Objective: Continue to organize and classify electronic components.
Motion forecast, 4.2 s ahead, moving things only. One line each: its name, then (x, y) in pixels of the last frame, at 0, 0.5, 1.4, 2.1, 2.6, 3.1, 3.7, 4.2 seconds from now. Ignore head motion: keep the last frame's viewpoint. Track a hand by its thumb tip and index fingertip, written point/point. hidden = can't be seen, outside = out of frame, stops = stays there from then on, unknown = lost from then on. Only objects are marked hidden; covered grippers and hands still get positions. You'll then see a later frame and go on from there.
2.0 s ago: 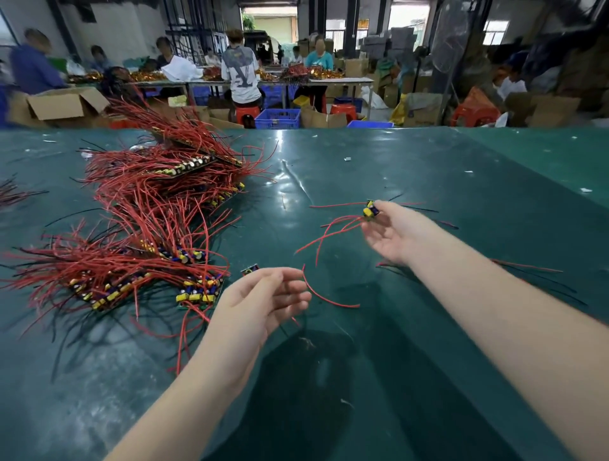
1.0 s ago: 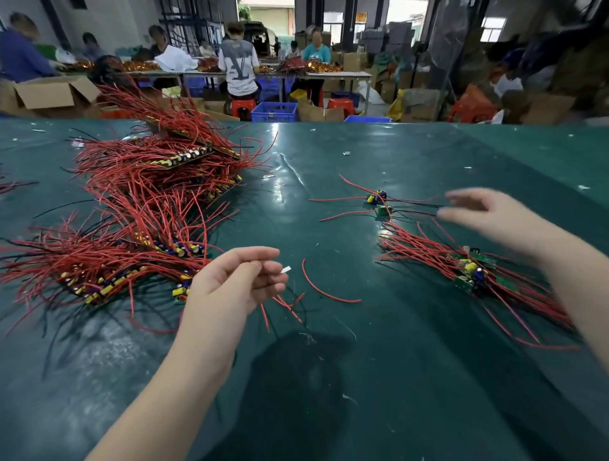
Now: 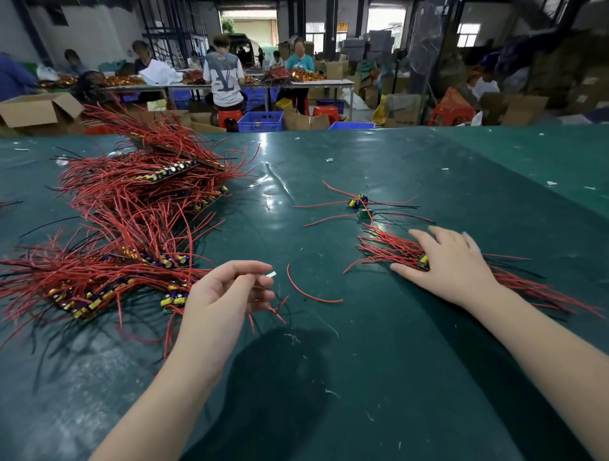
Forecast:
small circuit board with red and black wires: hidden hidden (275, 310) (271, 323) (301, 300) (290, 311) (282, 301) (299, 285)
bundle of aligned red-wired circuit boards: (440, 263) (476, 278) (484, 287) stops
left hand: (249, 277)/(272, 272) (246, 279)/(269, 270) (278, 308)/(283, 308) (250, 255)/(251, 253) (291, 295)/(297, 289) (282, 291)/(284, 293) (276, 289)/(284, 285) (272, 277)/(268, 274)
right hand: (393, 266)/(411, 237) (434, 274)/(447, 264) (303, 313)/(295, 291) (284, 320)/(278, 306) (310, 297)/(308, 296) (298, 313)/(294, 309) (307, 310)/(297, 318) (310, 288)/(312, 279)

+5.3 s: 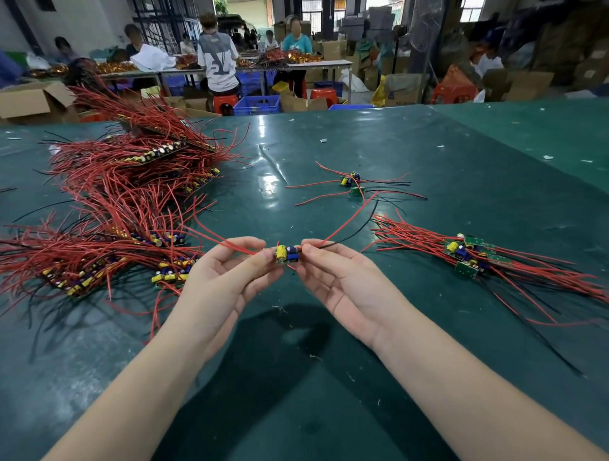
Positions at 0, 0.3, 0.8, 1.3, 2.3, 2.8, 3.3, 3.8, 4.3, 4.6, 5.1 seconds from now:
small circuit board with red and black wires: (287, 254) (286, 270) (285, 265) (283, 265) (286, 267) (296, 258) (296, 259) (304, 254) (307, 256) (303, 258) (301, 258)
left hand: (264, 255)/(263, 245) (263, 251)/(273, 242) (263, 257)/(270, 248) (249, 244)/(258, 239) (214, 236)/(221, 228) (201, 235)/(209, 239) (198, 231)/(200, 234) (202, 229)/(209, 224) (196, 227)/(202, 224) (209, 234)/(210, 230) (189, 225)/(194, 218)
right hand: (299, 251)/(303, 246) (287, 267)/(304, 253) (284, 273)/(283, 263) (284, 264)/(278, 262) (289, 266)/(282, 265) (288, 267)/(290, 258) (289, 269)/(290, 257) (303, 254)/(299, 250) (307, 254)/(301, 255) stops

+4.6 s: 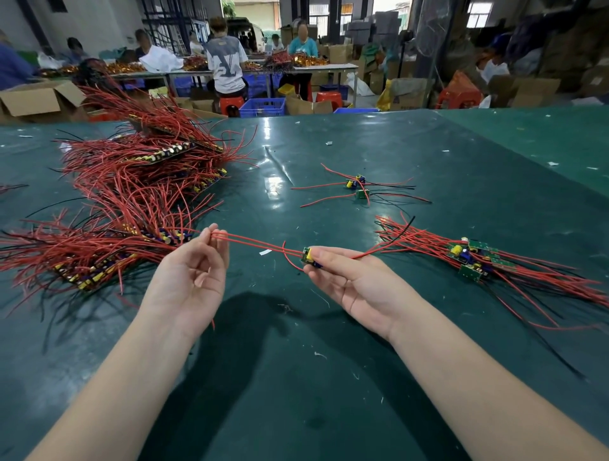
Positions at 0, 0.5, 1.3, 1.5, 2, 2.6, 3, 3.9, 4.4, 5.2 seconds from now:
small circuit board with red and black wires: (310, 257) (308, 256) (309, 254) (311, 250) (305, 258) (299, 261) (298, 258) (290, 254) (281, 249) (285, 253)
left hand: (219, 231)/(220, 227) (200, 222)/(205, 216) (206, 219)/(212, 219) (203, 217)/(208, 215) (258, 236)/(279, 240) (282, 261)/(288, 255) (286, 258)/(283, 245) (282, 254)/(284, 245) (267, 248)/(272, 242) (272, 251)/(279, 246)
right hand: (312, 254)/(306, 253) (315, 255)/(304, 254) (316, 251)/(304, 250) (318, 250)/(305, 247) (308, 257)/(298, 255) (305, 257)/(299, 252) (313, 251)/(307, 248) (328, 238)/(331, 232) (342, 225)/(350, 221) (352, 218)/(364, 221)

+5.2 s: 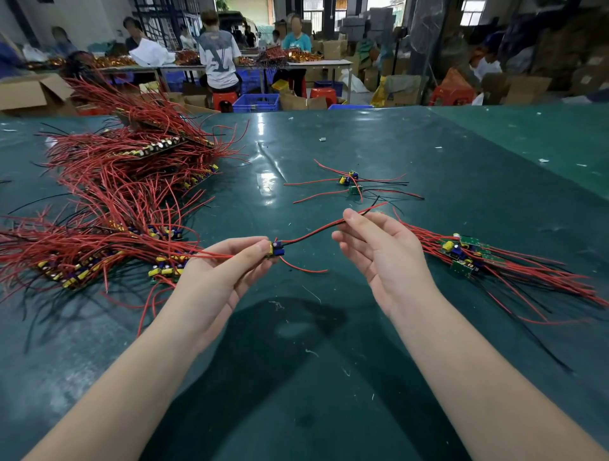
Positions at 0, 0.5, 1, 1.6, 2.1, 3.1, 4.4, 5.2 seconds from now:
small circuit board with red and black wires: (275, 249) (274, 249) (276, 251) (266, 246) (261, 246) (280, 253) (281, 249) (287, 254)
left hand: (262, 247)/(269, 242) (261, 246)/(266, 241) (265, 249)/(268, 243) (254, 244)/(258, 238) (249, 242)/(255, 238) (266, 252)/(272, 245) (269, 250)/(272, 240) (282, 257)/(282, 246)
right hand: (343, 213)/(355, 216) (351, 214)/(363, 216) (356, 213)/(366, 216) (350, 212)/(350, 215) (349, 210)/(347, 212) (318, 232)/(317, 227) (299, 257)/(296, 252) (306, 244)/(302, 244)

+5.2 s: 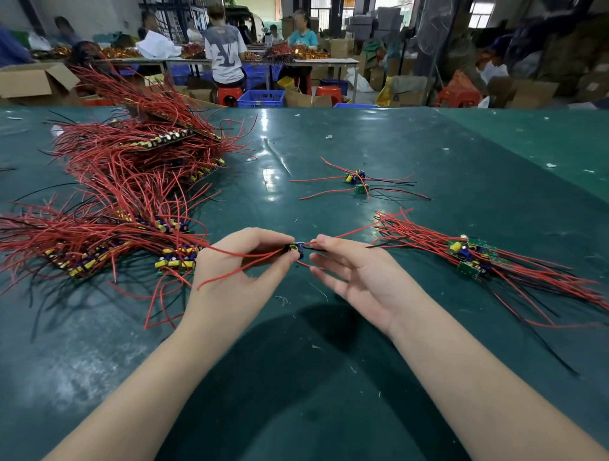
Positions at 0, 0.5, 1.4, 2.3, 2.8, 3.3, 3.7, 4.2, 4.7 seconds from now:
small circuit board with red and black wires: (297, 251) (296, 250) (271, 237) (280, 238) (304, 248) (318, 247) (312, 243) (315, 242) (308, 251)
left hand: (292, 254)/(292, 244) (291, 252)/(289, 243) (255, 234)/(262, 231) (265, 236)/(273, 232) (268, 228)/(308, 239) (277, 251)/(288, 239) (257, 229)/(270, 227) (222, 215)/(253, 219) (211, 210)/(243, 217)
right hand: (317, 241)/(312, 242) (316, 238)/(312, 237) (340, 220)/(332, 224) (349, 201)/(326, 215) (300, 239)/(288, 256) (313, 233)/(300, 237) (313, 239)/(303, 244) (316, 239)/(307, 239) (308, 254)/(292, 249)

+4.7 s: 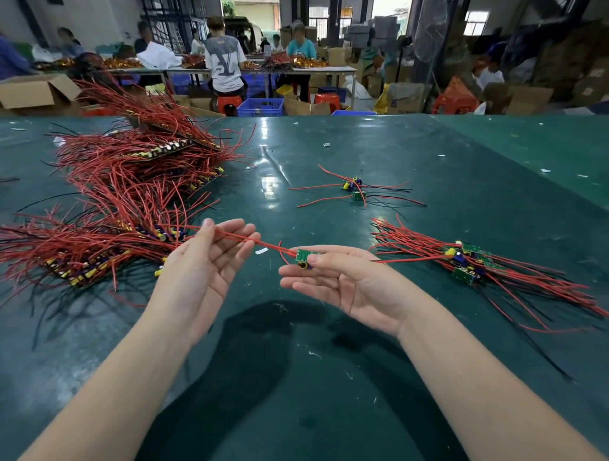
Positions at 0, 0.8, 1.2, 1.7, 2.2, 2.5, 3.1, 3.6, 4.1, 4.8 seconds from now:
small circuit board with red and black wires: (304, 259) (303, 257) (300, 260) (304, 258) (302, 258) (304, 261) (325, 246) (434, 241) hidden hidden
left hand: (209, 219)/(240, 225) (206, 217)/(237, 221) (205, 218)/(233, 221) (209, 219)/(241, 224) (209, 217)/(241, 223) (210, 217)/(243, 223) (214, 214)/(250, 217) (216, 223)/(245, 225) (167, 207)/(206, 209) (183, 255)/(167, 246)
right hand: (304, 262)/(289, 256) (307, 259)/(289, 258) (304, 263)/(283, 259) (308, 252)/(285, 256) (303, 254)/(291, 257) (301, 266)/(291, 262) (318, 238)/(312, 242) (425, 230)/(427, 235) (451, 253)/(447, 235) (425, 243)/(420, 229)

